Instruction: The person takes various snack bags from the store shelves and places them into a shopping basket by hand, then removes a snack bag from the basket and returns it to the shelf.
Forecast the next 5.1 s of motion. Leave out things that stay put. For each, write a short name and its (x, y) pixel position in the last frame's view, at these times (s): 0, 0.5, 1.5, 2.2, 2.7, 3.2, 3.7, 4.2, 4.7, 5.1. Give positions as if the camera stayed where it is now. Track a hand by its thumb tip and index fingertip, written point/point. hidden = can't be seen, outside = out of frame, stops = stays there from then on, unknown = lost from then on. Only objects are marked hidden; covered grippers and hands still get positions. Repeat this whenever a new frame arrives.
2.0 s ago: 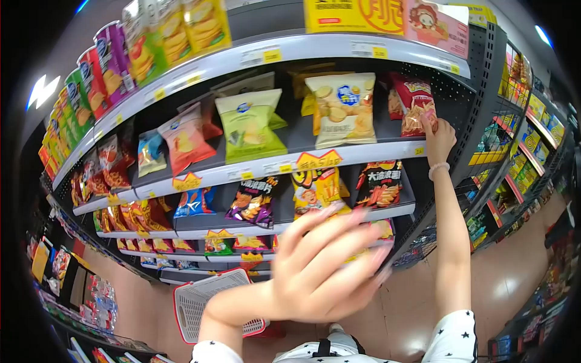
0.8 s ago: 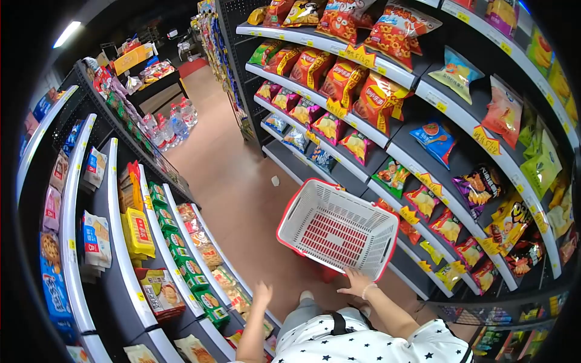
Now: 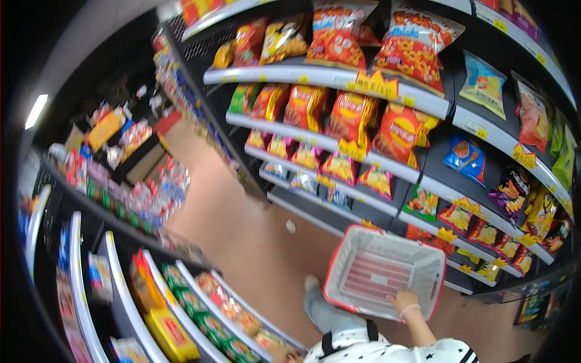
red and white Crablets bag: (416, 47) (416, 47) (416, 47) (416, 47) (416, 47) (418, 40) (426, 110) (371, 262) (362, 265) (362, 265)
left hand: (295, 336)/(294, 334) (274, 238)/(274, 239) (283, 200)/(286, 202) (287, 207)/(290, 208) (309, 201)/(314, 200) (398, 41)/(385, 26) (382, 136)/(389, 108) (345, 245)/(348, 226) (355, 233)/(349, 234) (358, 222)/(357, 209)
right hand: (388, 297)/(399, 295) (297, 248)/(302, 249) (277, 259)/(279, 260) (262, 240)/(261, 247) (323, 227)/(325, 237) (428, 62)/(443, 61) (432, 143)/(437, 149) (374, 277)/(375, 278) (367, 271)/(367, 277) (371, 267)/(381, 276)

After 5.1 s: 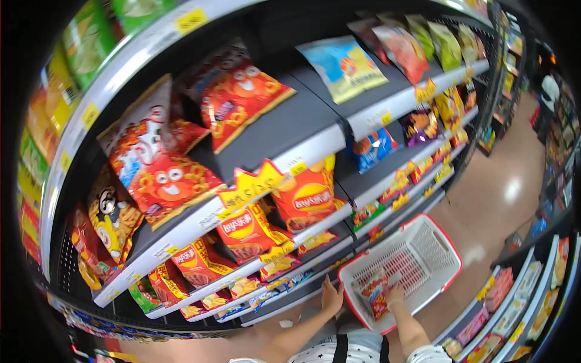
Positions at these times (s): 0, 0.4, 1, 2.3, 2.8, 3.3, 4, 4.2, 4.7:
red and white Crablets bag: (238, 93) (238, 93) (240, 87) (398, 277) (405, 269) (391, 291) (391, 291) (391, 291) hidden
red and white Crablets bag: (156, 159) (156, 159) (156, 159) (156, 159) (156, 159) (156, 159) (151, 153) (162, 158) (392, 285)
left hand: (343, 283)/(328, 276) (275, 158)/(249, 134) (248, 125)/(200, 115) (391, 293)/(378, 283) (362, 309)/(365, 304) (299, 281)/(292, 270) (137, 189)/(124, 177) (144, 218)/(131, 192) (384, 300)/(374, 286)
right hand: (384, 286)/(396, 280) (323, 156)/(325, 138) (261, 104)/(279, 88) (400, 291)/(413, 294) (409, 272)/(430, 274) (382, 258)/(395, 248) (164, 179)/(175, 143) (183, 191)/(198, 160) (407, 287)/(402, 287)

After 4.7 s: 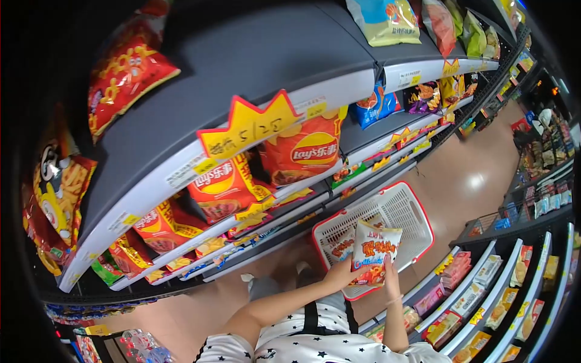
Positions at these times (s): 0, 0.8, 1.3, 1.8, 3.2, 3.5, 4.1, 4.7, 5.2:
red and white Crablets bag: (374, 252) (356, 249) (352, 254) stops
red and white Crablets bag: (127, 73) (127, 73) (137, 56) (156, 51) (390, 233) (379, 232) stops
yellow cartoon cracker bag: (62, 181) (62, 181) (62, 181) (62, 181) (62, 181) (62, 181) (62, 181) (62, 181) (53, 174)
left hand: (368, 269)/(355, 252) (336, 267)/(338, 260) (91, 125)/(57, 129) (101, 105)/(70, 119) (359, 267)/(354, 257) (338, 287)/(340, 275) (323, 275)/(329, 263) (177, 258)/(158, 252) (62, 204)/(36, 208)
right hand: (388, 257)/(381, 255) (354, 251)/(371, 242) (152, 130)/(145, 86) (138, 76)/(166, 44) (393, 239)/(399, 239) (381, 237)/(388, 241) (387, 252)/(398, 250) (234, 229)/(230, 213) (65, 191)/(67, 137)

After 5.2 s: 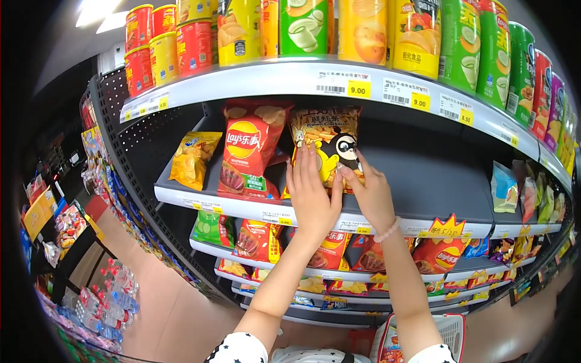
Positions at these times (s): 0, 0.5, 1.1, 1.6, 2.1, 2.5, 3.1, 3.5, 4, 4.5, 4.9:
yellow cartoon cracker bag: (324, 148) (391, 181) (418, 344) (401, 345) (404, 350) stops
red Lay's chip bag: (249, 150) (249, 150) (249, 150) (249, 150) (249, 150) (248, 147) (283, 202) (419, 318) (429, 345) (430, 345) (425, 347)
left hand: (336, 176)/(310, 148) (381, 219)/(348, 184) (412, 352)/(406, 340) (398, 358)/(391, 344) (340, 307)/(342, 298) (224, 171)/(204, 155) (265, 240)/(239, 209) (399, 348)/(403, 321) outside/(419, 353) (408, 360)/(410, 357) (366, 318)/(371, 311)
right hand: (342, 173)/(365, 149) (414, 230)/(435, 208) (426, 354)/(422, 356) (409, 352)/(411, 354) (392, 314)/(402, 306) (261, 193)/(279, 164) (273, 234)/(302, 207) (414, 332)/(425, 327) (432, 350)/(439, 349) (427, 351)/(442, 348) (404, 310)/(412, 303)

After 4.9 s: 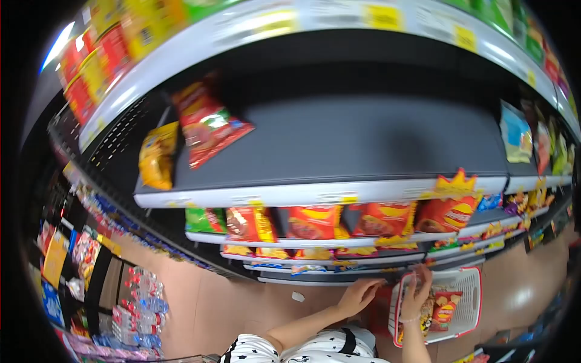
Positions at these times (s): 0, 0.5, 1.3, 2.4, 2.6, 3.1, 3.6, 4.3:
red Lay's chip bag: (207, 123) (201, 116) (272, 148) (441, 310) (441, 310) (446, 311) stops
small yellow chip bag: (159, 155) (159, 155) (159, 155) (159, 155) (159, 155) (159, 155) (160, 155) (154, 169)
left hand: (373, 290)/(378, 282) (201, 148)/(171, 136) (188, 189)/(193, 163) (430, 322)/(423, 315) (421, 325)/(418, 320) (316, 279)/(314, 270) (139, 166)/(125, 167) (160, 227)/(144, 204)
right hand: (414, 279)/(422, 270) (215, 144)/(228, 109) (264, 205)/(288, 181) (440, 322)/(443, 323) (445, 321)/(451, 320) (392, 268)/(393, 262) (162, 187)/(164, 157) (163, 222)/(171, 173)

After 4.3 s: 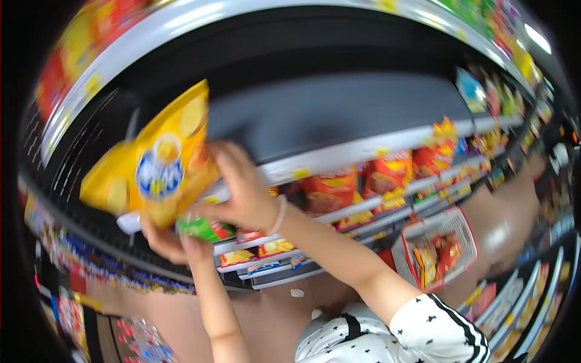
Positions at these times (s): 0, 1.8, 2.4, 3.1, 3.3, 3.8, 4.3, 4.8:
small yellow chip bag: (154, 163) (445, 267) (437, 268) (437, 268) (437, 268) (440, 261) (407, 230) (159, 137)
left hand: (185, 235)/(148, 214) (501, 309)/(529, 287) (441, 278)/(453, 209) (441, 217)/(446, 207) (421, 265)/(417, 266) (442, 275)/(433, 259) (411, 248)/(397, 233) (147, 156)/(141, 153)
right hand: (197, 222)/(205, 147) (467, 261)/(472, 259) (458, 284)/(456, 286) (461, 272)/(463, 271) (456, 270)/(455, 267) (446, 266)/(449, 264) (437, 243)/(436, 215) (174, 159)/(187, 140)

